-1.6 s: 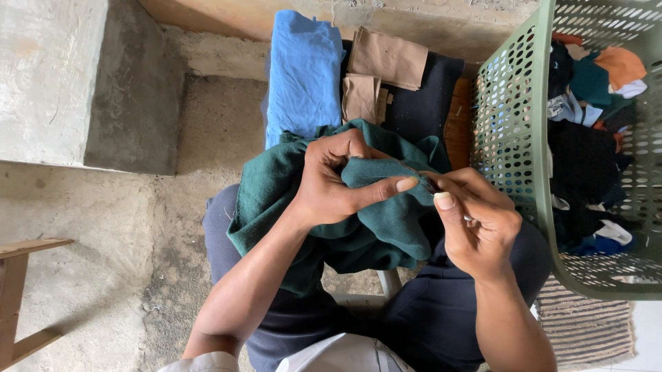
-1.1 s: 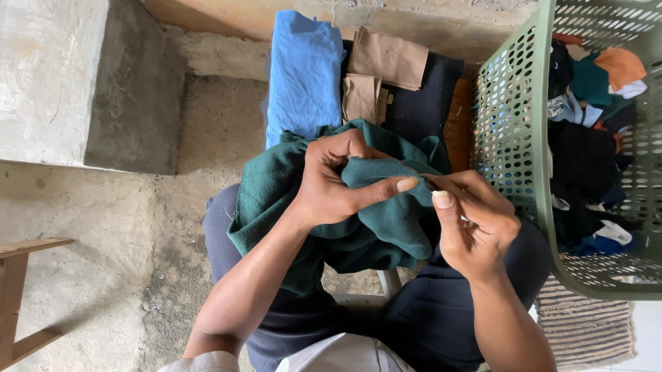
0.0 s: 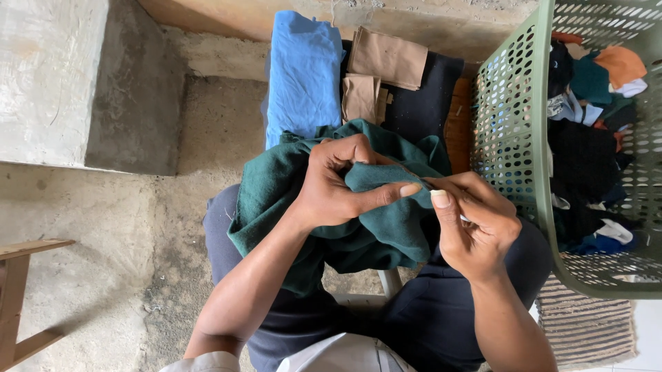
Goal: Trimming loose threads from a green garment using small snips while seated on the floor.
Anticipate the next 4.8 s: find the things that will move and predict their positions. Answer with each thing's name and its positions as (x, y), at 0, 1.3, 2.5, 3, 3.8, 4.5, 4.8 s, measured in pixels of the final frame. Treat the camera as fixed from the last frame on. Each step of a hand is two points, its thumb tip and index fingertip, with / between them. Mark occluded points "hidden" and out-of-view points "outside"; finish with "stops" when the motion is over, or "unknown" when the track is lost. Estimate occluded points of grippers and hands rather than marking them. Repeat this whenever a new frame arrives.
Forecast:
right hand: (436, 188)/(424, 190) (437, 188)/(423, 186) (436, 186)/(423, 185) (434, 188)/(424, 184) (435, 190)/(426, 188) (440, 187)/(426, 189) (419, 190)/(423, 190)

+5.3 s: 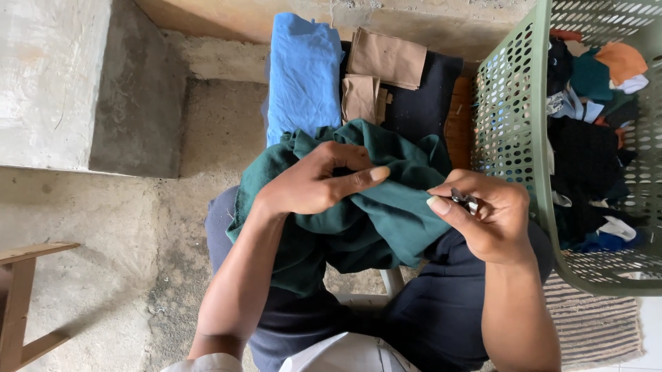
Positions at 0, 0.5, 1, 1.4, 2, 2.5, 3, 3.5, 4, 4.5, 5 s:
dark green garment: (350, 215) (352, 223) (353, 220) (352, 221) (351, 225) stops
small metal thread snips: (464, 202) (473, 211) (472, 205) (454, 186) (434, 192) (437, 203) (436, 203) (438, 204) (437, 203) (443, 193) (461, 181)
left hand: (375, 169)/(377, 193) (385, 215)/(384, 191) (397, 187)/(367, 183) (404, 185)/(363, 179) (401, 192)/(364, 183) (398, 194)/(360, 181) (400, 195)/(359, 180) (400, 197)/(362, 180) (399, 196)/(361, 180) (413, 200)/(381, 171) (406, 184)/(379, 179)
right hand: (431, 202)/(432, 201) (439, 219)/(437, 214) (437, 208)/(436, 201) (459, 187)/(437, 170) (427, 189)/(420, 182) (415, 192)/(408, 181) (415, 191)/(407, 180) (417, 191)/(409, 182) (419, 190)/(410, 183) (403, 192)/(411, 185) (425, 181)/(431, 194)

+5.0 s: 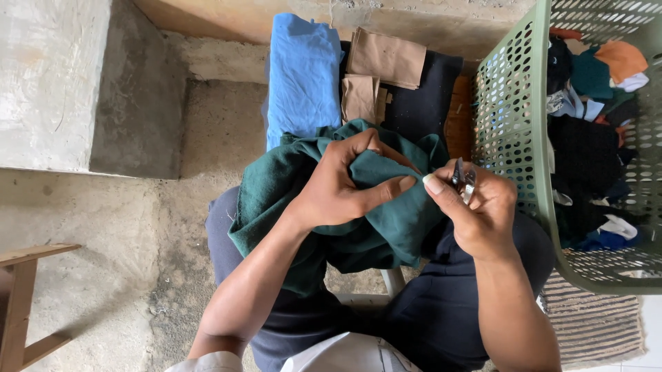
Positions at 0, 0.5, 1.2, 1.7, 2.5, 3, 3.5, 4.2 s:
small metal thread snips: (462, 181) (451, 182) (446, 203) stops
left hand: (407, 184)/(379, 179) (411, 189)/(372, 172) (409, 210)/(375, 187) stops
right hand: (426, 180)/(432, 193) (455, 175)/(427, 175) (428, 193)/(413, 199) (428, 190)/(410, 192) (428, 192)/(415, 199) (426, 191)/(413, 199) (430, 188)/(417, 196) (426, 192)/(411, 197)

